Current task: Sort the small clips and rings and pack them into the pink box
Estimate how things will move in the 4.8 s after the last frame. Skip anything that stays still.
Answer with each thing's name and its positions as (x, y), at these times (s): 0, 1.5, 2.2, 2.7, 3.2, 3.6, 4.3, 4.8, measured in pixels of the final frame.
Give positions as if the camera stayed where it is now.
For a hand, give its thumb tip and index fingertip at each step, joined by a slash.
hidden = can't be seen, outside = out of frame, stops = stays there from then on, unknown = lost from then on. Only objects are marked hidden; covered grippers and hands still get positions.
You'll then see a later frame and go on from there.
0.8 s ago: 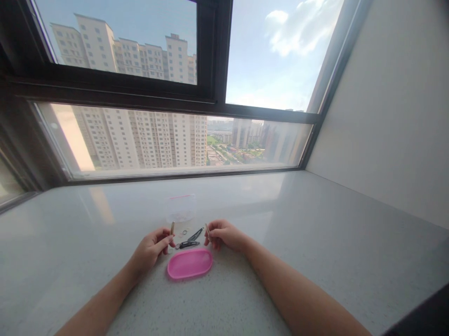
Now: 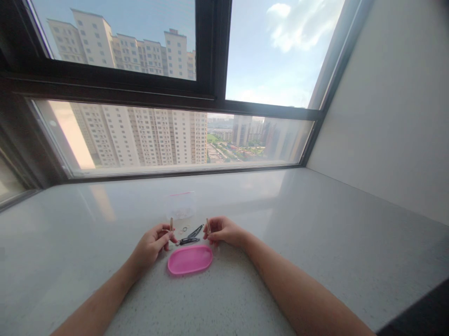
left hand: (174, 233)/(175, 231) (178, 236)/(174, 240) (178, 237)/(167, 244) (178, 236)/(165, 249) stops
right hand: (209, 240)/(205, 233) (206, 242)/(210, 237) (204, 236)/(214, 238) (204, 237)/(214, 239) (204, 231)/(218, 239) (203, 232)/(212, 241) (205, 235)/(214, 240) (205, 236)/(214, 240)

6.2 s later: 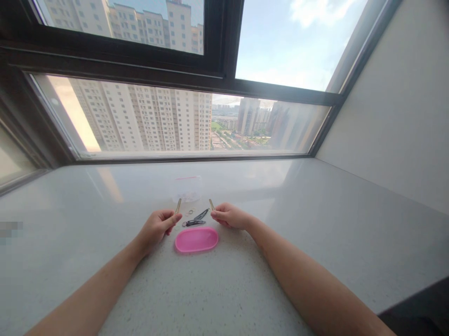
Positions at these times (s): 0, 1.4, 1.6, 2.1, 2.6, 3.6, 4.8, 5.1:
left hand: (182, 215)/(172, 228) (180, 212)/(183, 212) (180, 211)/(182, 212) (182, 213)/(184, 215) (182, 213)/(184, 214) (183, 214)/(184, 212) (182, 216)/(185, 215) (182, 216)/(184, 216)
right hand: (211, 214)/(219, 222) (216, 211)/(213, 225) (215, 210)/(209, 224) (212, 209)/(204, 219) (217, 212)/(209, 225) (212, 213)/(212, 212) stops

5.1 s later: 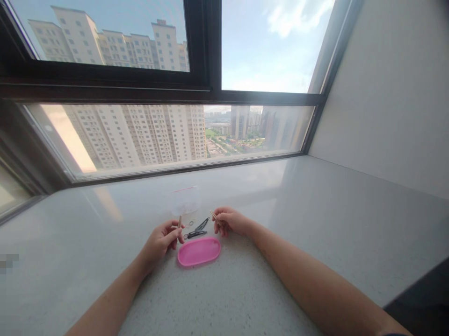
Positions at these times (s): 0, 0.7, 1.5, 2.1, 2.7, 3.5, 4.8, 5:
beige hair clip: (215, 219) (213, 218) (216, 216) (214, 214) (213, 213) stops
right hand: (217, 220)/(213, 220) (217, 231)/(209, 223) (216, 229)/(213, 224) (215, 228)/(211, 227) (214, 226)/(211, 229) (212, 224)/(210, 229) (211, 220)/(215, 225) (211, 220)/(212, 226)

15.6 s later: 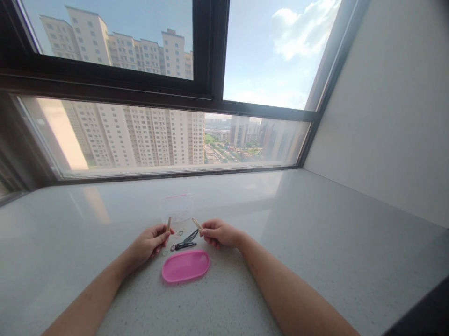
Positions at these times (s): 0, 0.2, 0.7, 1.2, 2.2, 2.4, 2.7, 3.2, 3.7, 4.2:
beige hair clip: (196, 223) (196, 223) (196, 223) (195, 223) (201, 221) (202, 229) (201, 230) (204, 225) (204, 226) (203, 231)
left hand: (173, 232)/(173, 235) (174, 232)/(174, 236) (174, 233)/(175, 236) (173, 232)/(174, 237) (171, 231)/(172, 231) (171, 231)/(171, 231) (171, 231)/(171, 232) (173, 231)/(175, 225) (174, 229)/(175, 213) (173, 229)/(174, 212)
right hand: (201, 232)/(202, 237) (201, 232)/(202, 237) (201, 231)/(202, 237) (201, 231)/(203, 237) (204, 231)/(200, 233) (208, 234)/(205, 239) (207, 233)/(207, 240) (207, 233)/(205, 234) (204, 234)/(203, 232) (203, 237)/(197, 223)

